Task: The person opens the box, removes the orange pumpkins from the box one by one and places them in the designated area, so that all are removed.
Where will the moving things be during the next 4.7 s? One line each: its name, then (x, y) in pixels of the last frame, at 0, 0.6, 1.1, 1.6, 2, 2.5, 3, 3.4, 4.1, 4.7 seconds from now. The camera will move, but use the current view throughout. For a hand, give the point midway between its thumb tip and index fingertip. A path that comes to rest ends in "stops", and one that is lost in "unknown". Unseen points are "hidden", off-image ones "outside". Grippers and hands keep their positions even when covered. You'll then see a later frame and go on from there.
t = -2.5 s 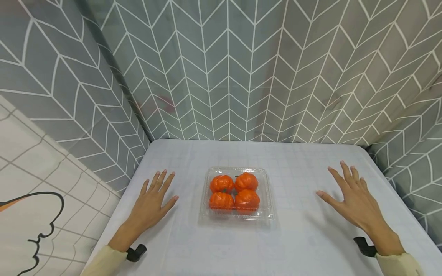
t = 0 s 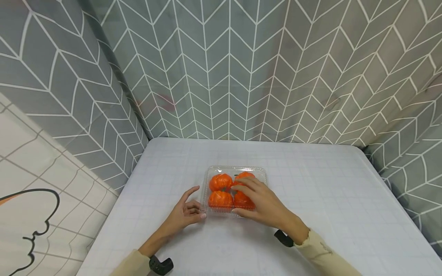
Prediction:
right hand: (230, 202) (214, 208) (211, 209) (210, 207) (210, 206) (210, 206) (215, 207) (222, 206) (238, 207) (250, 207)

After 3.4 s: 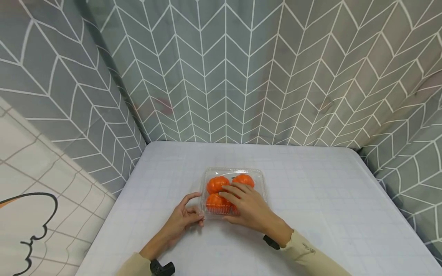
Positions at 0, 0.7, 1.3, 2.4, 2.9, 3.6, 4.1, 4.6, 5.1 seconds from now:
right hand: (220, 208) (235, 208) (247, 209) (249, 208) (250, 205) (250, 205) (250, 204) (253, 197) (256, 191)

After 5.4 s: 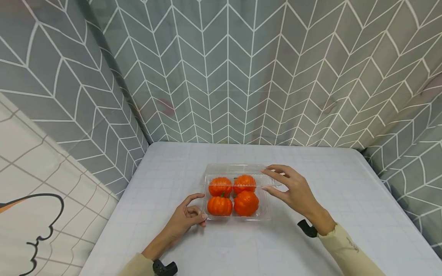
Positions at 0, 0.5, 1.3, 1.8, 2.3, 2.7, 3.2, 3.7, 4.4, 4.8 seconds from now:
clear plastic clamshell box: (235, 192) (236, 191) (236, 188) (235, 186) stops
right hand: (262, 183) (267, 172) (268, 159) (267, 151) (268, 147) (267, 144) (266, 142) (261, 150) (259, 159) (259, 161)

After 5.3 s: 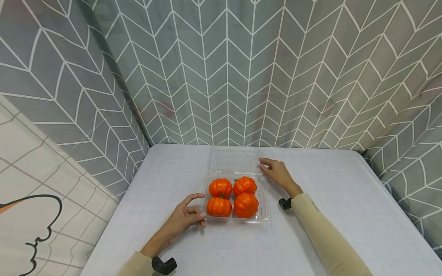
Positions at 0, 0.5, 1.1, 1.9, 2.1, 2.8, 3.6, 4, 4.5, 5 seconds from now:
right hand: (258, 164) (260, 163) (258, 165) (249, 174) (247, 178) (242, 194) (241, 206) stops

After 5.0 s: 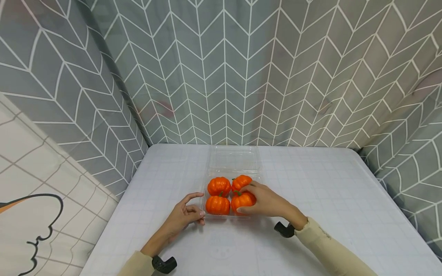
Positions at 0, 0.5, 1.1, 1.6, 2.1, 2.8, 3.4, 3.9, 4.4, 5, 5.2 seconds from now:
small orange pumpkin: (244, 203) (244, 194) (247, 188) (250, 185) (256, 179) (265, 173) (271, 170) (277, 169) (281, 168) stops
right hand: (237, 204) (238, 194) (243, 190) (247, 187) (253, 182) (262, 175) (269, 171) (275, 171) (280, 169) (283, 169) (284, 169)

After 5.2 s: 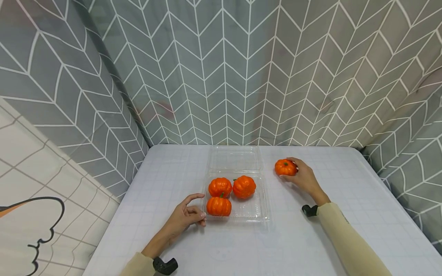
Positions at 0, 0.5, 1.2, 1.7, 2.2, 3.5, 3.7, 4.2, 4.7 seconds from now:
small orange pumpkin: (244, 187) (244, 187) (244, 187) (244, 187) (244, 187) (244, 188) (245, 191) (245, 195) (248, 199)
right hand: (285, 169) (286, 168) (285, 162) (277, 161) (263, 167) (240, 186) (241, 188) (240, 194) (244, 200)

